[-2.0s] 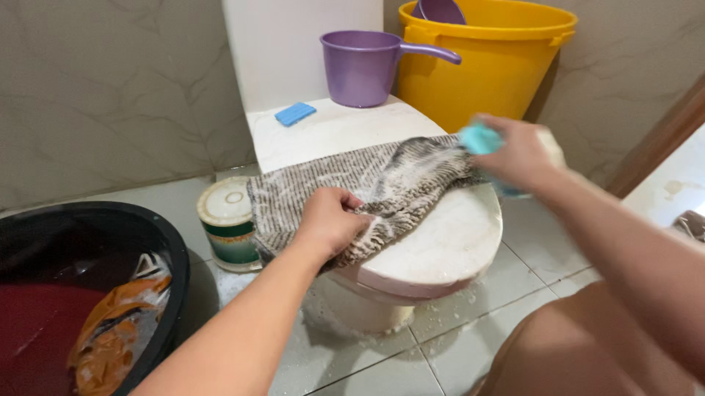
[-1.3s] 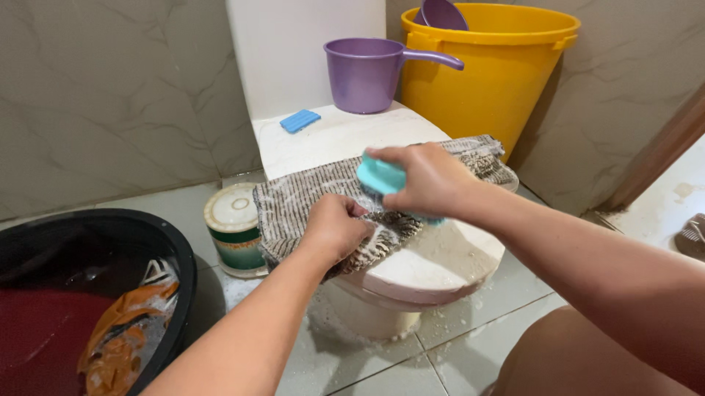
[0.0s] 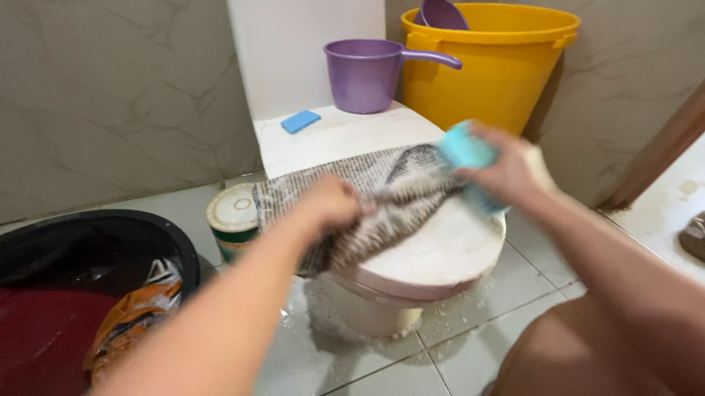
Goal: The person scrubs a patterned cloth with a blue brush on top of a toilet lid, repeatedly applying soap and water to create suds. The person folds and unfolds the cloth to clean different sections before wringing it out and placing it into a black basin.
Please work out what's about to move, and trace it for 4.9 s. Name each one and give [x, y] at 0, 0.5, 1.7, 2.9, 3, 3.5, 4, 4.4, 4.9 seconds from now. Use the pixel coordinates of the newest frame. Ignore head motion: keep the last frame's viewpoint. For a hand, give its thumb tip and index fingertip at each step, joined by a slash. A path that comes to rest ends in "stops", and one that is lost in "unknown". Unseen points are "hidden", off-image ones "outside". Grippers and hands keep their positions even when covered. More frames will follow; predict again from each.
brown and white striped cloth: [369, 198] [370, 180] [391, 212] [403, 223] [404, 220] [409, 226] [416, 225] [419, 219] [421, 229]
light blue scrub brush: [471, 163] [485, 169] [445, 147] [506, 143] [486, 142] [414, 140] stops
purple water dipper with long handle: [363, 76] [363, 76] [363, 76] [363, 76] [363, 76] [363, 76] [357, 75] [344, 69] [337, 86]
left hand: [372, 210]/[357, 211] [374, 127]/[329, 97] [350, 138]/[367, 148] [317, 216]/[313, 222] [318, 217]/[288, 202] [407, 193]/[365, 154] [406, 184]/[360, 148] [372, 133]/[359, 130] [401, 166]/[367, 134]
right hand: [453, 171]/[465, 123] [467, 186]/[479, 130] [400, 187]/[433, 182] [490, 154]/[493, 139] [475, 148]/[479, 129] [381, 89]/[406, 86] [382, 71]/[381, 87] [372, 82]/[369, 95] [365, 58]/[369, 69]

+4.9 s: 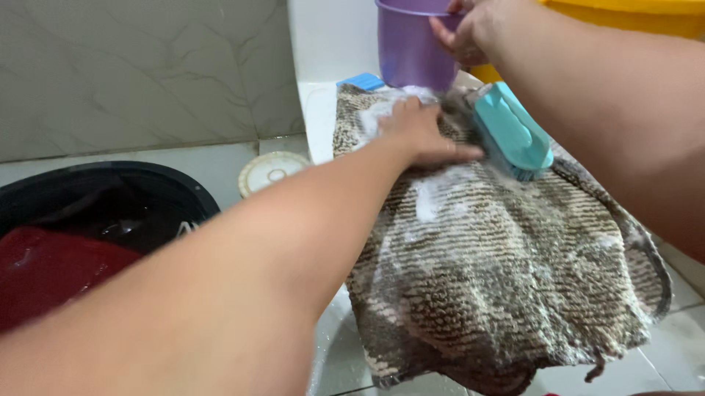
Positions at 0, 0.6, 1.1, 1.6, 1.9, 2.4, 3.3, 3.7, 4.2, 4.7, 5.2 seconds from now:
brown and white striped cloth: [490, 242] [492, 243] [486, 178] [455, 145] [451, 166] [445, 186] [434, 182] [449, 143] [475, 27] [427, 42] [444, 34]
light blue scrub brush: [511, 130] [547, 134] [627, 151] [569, 140] [614, 102] [586, 157] [567, 157] [582, 182] [644, 264] stops
purple water dipper with long handle: [419, 42] [532, 27] stops
left hand: [480, 161]/[436, 111] [465, 201]/[448, 171] [426, 39]/[418, 19] [397, 80]/[399, 42] [423, 150]/[398, 122] [412, 184]/[396, 149] [388, 190]/[370, 159] [391, 54]/[392, 10] outside outside/[419, 45] outside
right hand: [447, 9]/[448, 25] [556, 124]/[553, 108] [595, 117]/[628, 107] [549, 157]/[551, 117] [562, 88]/[601, 42] [536, 148]/[547, 126] [521, 161]/[535, 139] [532, 155]/[521, 132] [444, 92]/[444, 50] [480, 50]/[486, 12] outside/[461, 21]

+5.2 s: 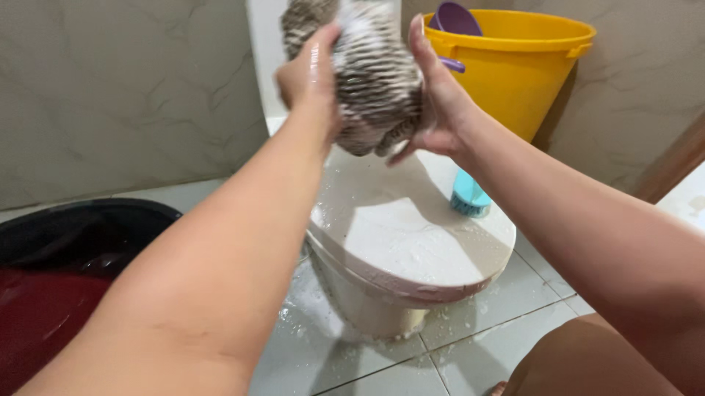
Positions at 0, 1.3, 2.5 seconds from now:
brown and white striped cloth: [369, 77] [354, 98] [239, 185]
left hand: [333, 31]/[335, 52] [306, 53]/[348, 81] [220, 172]/[235, 185]
right hand: [422, 35]/[381, 69] [374, 37]/[366, 35] [279, 146]/[283, 147]

